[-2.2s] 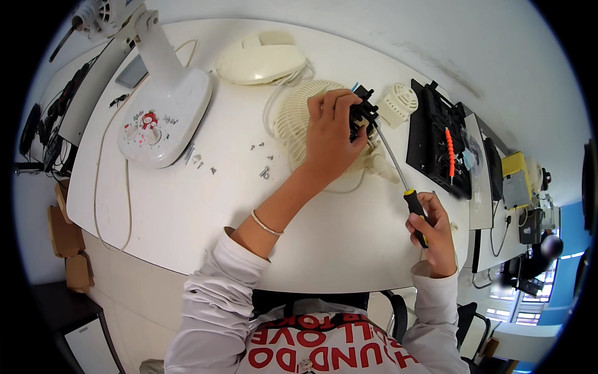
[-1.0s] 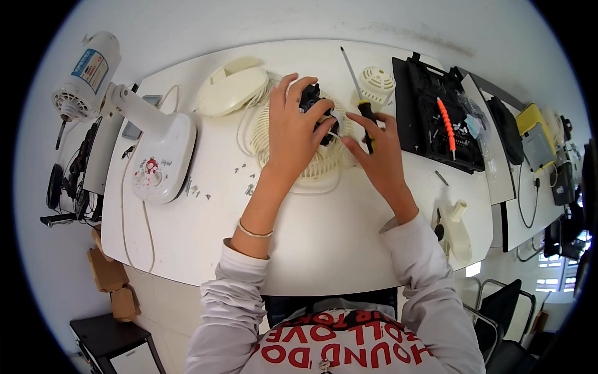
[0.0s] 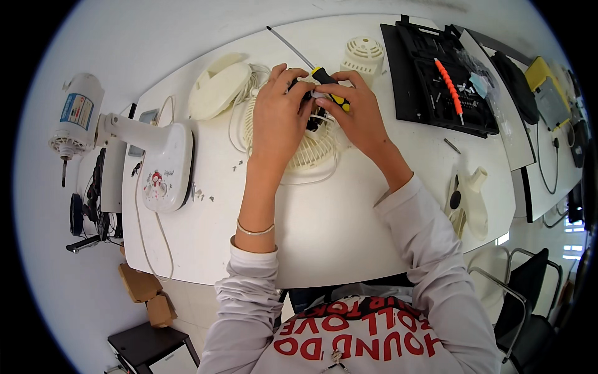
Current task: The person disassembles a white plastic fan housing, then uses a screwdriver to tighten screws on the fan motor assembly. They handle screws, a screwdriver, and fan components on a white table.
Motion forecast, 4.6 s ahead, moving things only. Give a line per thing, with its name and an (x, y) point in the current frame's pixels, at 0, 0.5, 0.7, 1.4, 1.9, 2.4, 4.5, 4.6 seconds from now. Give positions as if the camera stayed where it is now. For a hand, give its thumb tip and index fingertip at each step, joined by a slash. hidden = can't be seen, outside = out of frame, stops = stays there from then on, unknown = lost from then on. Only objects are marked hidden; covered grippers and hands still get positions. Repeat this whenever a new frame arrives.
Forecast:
black and yellow screwdriver: (313, 68) (354, 75) (381, 143) (374, 155) (375, 154) (372, 159) (418, 204) (420, 201)
cream fan grille with motor assembly: (295, 120) (297, 118) (299, 119) (297, 118) (297, 118) (297, 119) (314, 151) (314, 151)
left hand: (309, 98)/(311, 88) (309, 100)/(309, 90) (307, 101)/(307, 89) (304, 106)/(307, 90) (302, 108)/(307, 93) (302, 107)/(308, 95) (235, 172)/(221, 151) (225, 169)/(214, 150)
right hand: (319, 100)/(318, 90) (361, 108)/(365, 79) (402, 174)/(407, 143) (393, 187)/(396, 162) (396, 179)/(393, 159) (390, 185)/(386, 164) (403, 228)/(408, 210) (405, 225)/(411, 207)

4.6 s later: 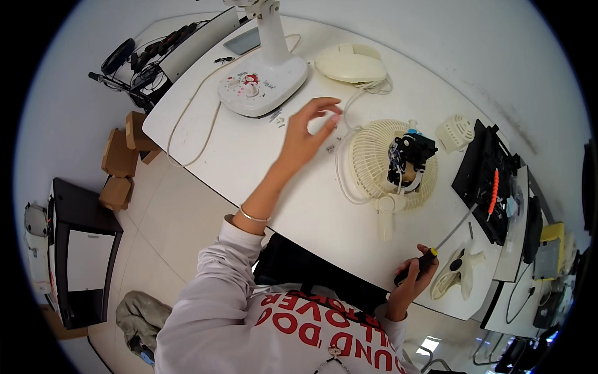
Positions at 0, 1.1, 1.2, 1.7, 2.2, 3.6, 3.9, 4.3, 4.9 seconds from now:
black and yellow screwdriver: (435, 249) (435, 241) (435, 241) (434, 240) (433, 239) (428, 237) (426, 238) (425, 237) (417, 236)
left hand: (338, 122)/(338, 102) (279, 134)/(274, 126) (279, 135)/(276, 128) (278, 132)/(275, 128) (273, 132)/(272, 120) (263, 113)/(266, 108) (265, 112)/(267, 107) (269, 113)/(274, 110) (292, 114)/(297, 114)
right hand: (416, 259)/(426, 249) (417, 254)/(427, 243) (417, 254)/(427, 243) (415, 254)/(426, 242) (414, 254)/(424, 242) (409, 251)/(419, 241) (407, 252)/(417, 242) (406, 252)/(418, 240) (397, 255)/(412, 240)

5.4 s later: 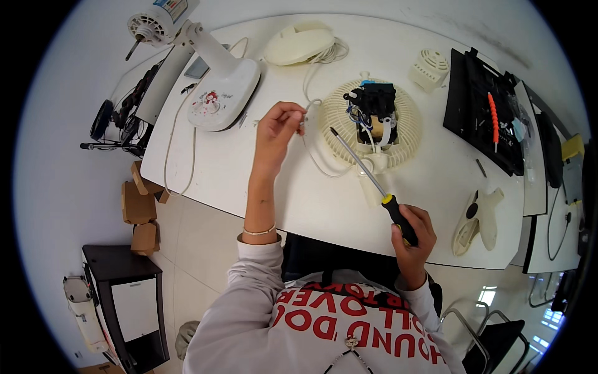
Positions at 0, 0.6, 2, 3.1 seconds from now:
black and yellow screwdriver: (383, 194) (378, 192) (380, 190) (403, 204)
small metal screw: (304, 120) (323, 129) (325, 129) (371, 134)
left hand: (299, 112)/(303, 113) (323, 123)/(328, 123) (323, 125)/(322, 119) (350, 127)/(344, 112)
right hand: (393, 226)/(400, 208) (391, 222)/(395, 202) (392, 221)/(395, 201) (405, 241)/(415, 223)

